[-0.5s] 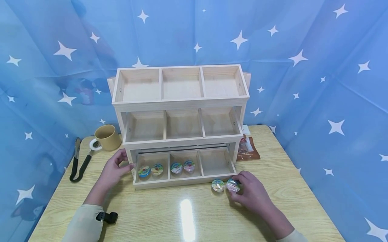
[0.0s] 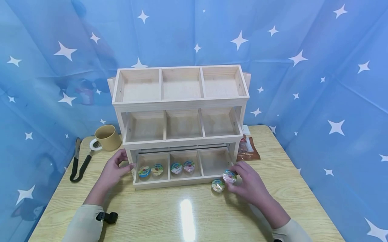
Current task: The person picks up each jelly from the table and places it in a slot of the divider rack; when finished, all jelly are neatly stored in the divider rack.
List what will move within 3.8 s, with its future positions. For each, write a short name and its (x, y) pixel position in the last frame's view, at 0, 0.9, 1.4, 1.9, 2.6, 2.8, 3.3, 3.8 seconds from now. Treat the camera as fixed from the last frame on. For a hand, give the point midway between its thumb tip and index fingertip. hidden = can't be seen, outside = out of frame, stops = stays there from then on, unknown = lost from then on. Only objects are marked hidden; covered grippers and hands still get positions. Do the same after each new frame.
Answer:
pink jelly cup: (229, 177) (210, 164) stops
right hand: (233, 178) (212, 165) (212, 165) (211, 165) (210, 164) (212, 165) (222, 176) (225, 187)

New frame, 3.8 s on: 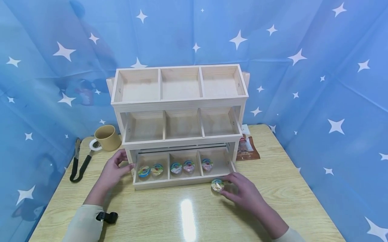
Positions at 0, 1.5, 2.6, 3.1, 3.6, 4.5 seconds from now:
yellow jelly cup: (217, 186) (217, 188) (221, 163) stops
right hand: (225, 187) (221, 190) (227, 166) (224, 163) (223, 163) (224, 166)

